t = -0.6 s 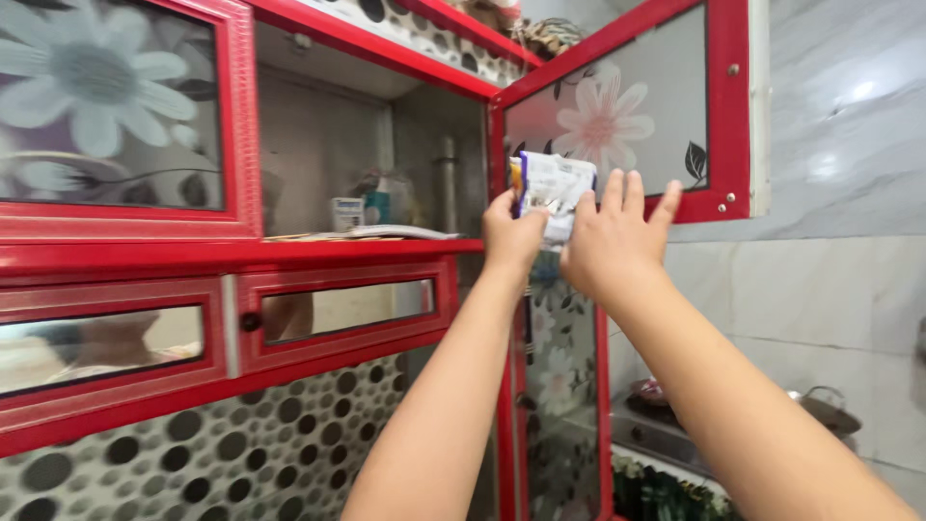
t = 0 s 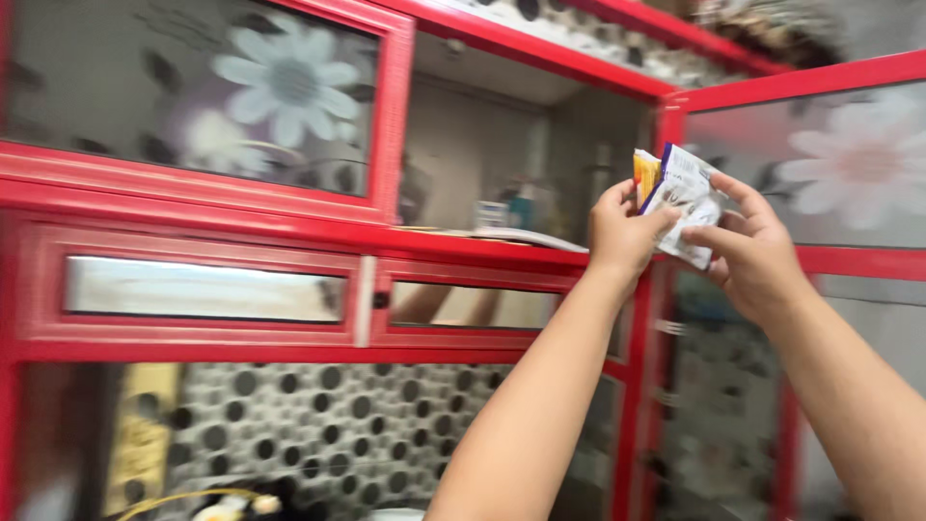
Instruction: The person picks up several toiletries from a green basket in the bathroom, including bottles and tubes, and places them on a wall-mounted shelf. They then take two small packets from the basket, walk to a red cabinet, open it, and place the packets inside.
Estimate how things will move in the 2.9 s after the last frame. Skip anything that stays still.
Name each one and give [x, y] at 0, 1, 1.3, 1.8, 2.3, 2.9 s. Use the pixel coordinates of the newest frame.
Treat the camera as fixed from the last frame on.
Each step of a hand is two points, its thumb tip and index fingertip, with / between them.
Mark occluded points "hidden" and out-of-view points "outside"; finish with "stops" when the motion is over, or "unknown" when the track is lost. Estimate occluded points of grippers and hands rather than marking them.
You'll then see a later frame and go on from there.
small white and orange packets: [677, 203] [526, 218] [491, 221] [491, 221] [491, 221] hidden
red cabinet door with flower glass: [817, 166] [817, 166] [817, 166] outside outside [605, 129]
left hand: [678, 205]/[644, 171] [505, 216]/[498, 207] [586, 194]/[590, 136] outside outside [406, 213]/[386, 141]
right hand: [689, 233]/[702, 176] [551, 228]/[568, 229] [632, 221]/[653, 194] outside outside [408, 220]/[422, 166]

